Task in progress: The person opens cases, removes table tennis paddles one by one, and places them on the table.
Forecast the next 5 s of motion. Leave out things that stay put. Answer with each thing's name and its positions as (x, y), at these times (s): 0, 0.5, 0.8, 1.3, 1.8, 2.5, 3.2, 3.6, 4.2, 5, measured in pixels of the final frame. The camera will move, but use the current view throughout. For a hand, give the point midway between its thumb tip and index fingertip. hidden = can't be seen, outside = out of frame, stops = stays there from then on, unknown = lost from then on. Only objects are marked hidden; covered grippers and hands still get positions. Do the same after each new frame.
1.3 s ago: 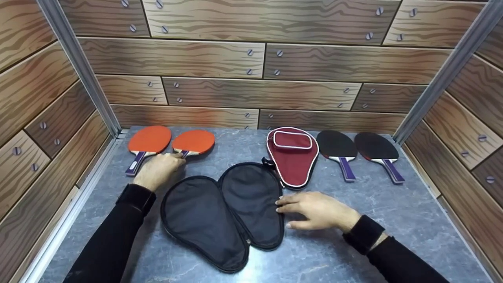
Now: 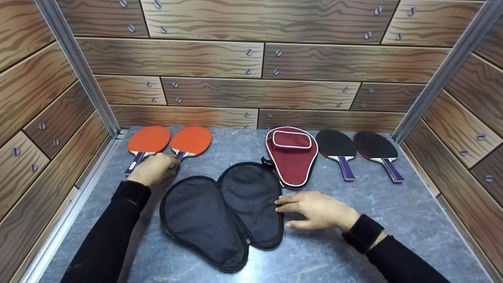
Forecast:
black paddle case with white trim: (226, 212) (226, 212) (226, 212) (226, 212) (225, 210) (230, 207) (238, 205) (239, 207) (238, 209) (237, 202)
left hand: (188, 174) (193, 173) (193, 183) (191, 186) (199, 171) (210, 158) (236, 179) (243, 183) (257, 205) (266, 236)
right hand: (287, 219) (287, 219) (287, 219) (287, 220) (283, 221) (279, 222) (274, 223) (277, 224) (285, 217) (289, 203)

